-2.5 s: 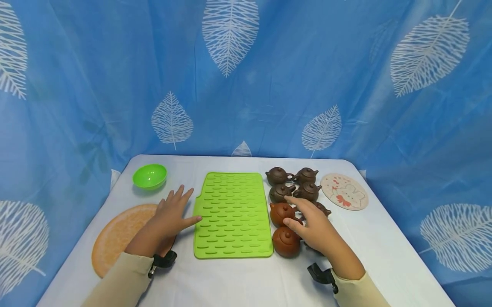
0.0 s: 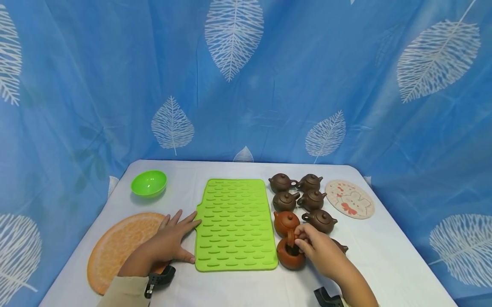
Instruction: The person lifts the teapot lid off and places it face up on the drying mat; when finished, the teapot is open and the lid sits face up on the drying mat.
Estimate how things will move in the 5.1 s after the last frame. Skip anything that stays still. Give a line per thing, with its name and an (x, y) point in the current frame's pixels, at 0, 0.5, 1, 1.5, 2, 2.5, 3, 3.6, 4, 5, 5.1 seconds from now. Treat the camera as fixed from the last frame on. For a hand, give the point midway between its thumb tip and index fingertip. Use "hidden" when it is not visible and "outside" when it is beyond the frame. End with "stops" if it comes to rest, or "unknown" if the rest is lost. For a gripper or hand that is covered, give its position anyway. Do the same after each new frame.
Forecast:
reddish-brown clay teapot lid: (291, 239) (281, 235) (262, 230) (239, 231) (223, 239) (217, 246) stops
right hand: (297, 240) (283, 236) (262, 230) (239, 230) (223, 239) (217, 247) (215, 249) (218, 251) (218, 253) (266, 230) (274, 227)

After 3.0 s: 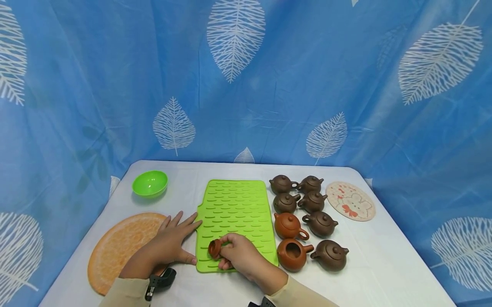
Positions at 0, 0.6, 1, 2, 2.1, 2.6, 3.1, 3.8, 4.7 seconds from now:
right hand: (215, 249) (218, 252) (218, 254) (266, 231) (275, 229) (312, 229) (333, 239) (336, 253) (334, 246)

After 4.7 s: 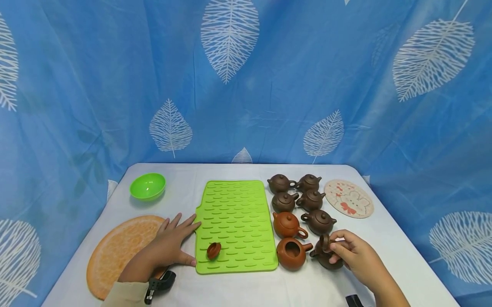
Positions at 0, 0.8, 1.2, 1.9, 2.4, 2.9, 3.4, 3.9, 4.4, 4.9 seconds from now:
dark brown clay teapot lid: (326, 244) (314, 239) (301, 235) (277, 228) (258, 230) (243, 242) (240, 249) (242, 251) stops
right hand: (332, 244) (317, 239) (304, 236) (279, 231) (261, 232) (249, 243) (244, 250) (247, 254) (249, 253) (250, 245)

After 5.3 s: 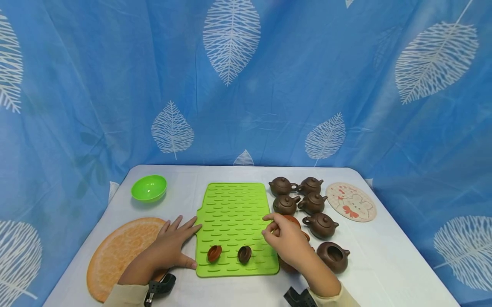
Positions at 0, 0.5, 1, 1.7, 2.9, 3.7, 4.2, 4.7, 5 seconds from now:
orange-brown clay teapot lid: (292, 219) (292, 219) (292, 219) (289, 222) (289, 211) (285, 209) (265, 209) (241, 212) (231, 214)
right hand: (264, 226) (285, 209) (291, 217) (291, 223) (295, 215) (286, 209) (267, 209) (243, 213) (234, 216)

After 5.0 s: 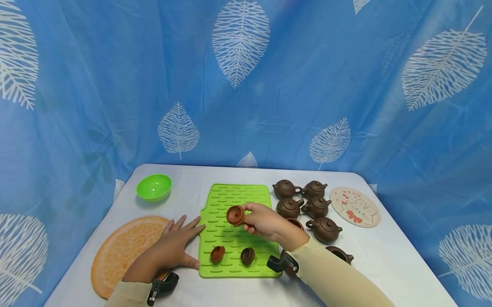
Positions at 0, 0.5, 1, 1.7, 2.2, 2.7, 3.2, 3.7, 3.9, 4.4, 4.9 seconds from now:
orange-brown clay teapot lid: (235, 215) (222, 226) stops
right hand: (238, 217) (225, 227) (224, 232) (236, 224) (274, 211) (305, 206) (323, 209) (329, 221) (328, 224) (330, 225) (331, 218)

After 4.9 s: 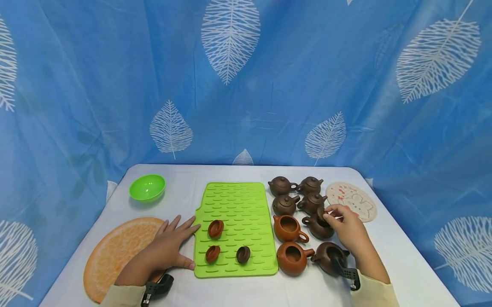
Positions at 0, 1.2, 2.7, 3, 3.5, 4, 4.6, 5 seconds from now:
dark brown clay teapot lid: (321, 216) (326, 204) (266, 207) (253, 210) (242, 214) (240, 226) stops
right hand: (327, 215) (325, 205) (266, 208) (254, 210) (243, 216) (243, 228) stops

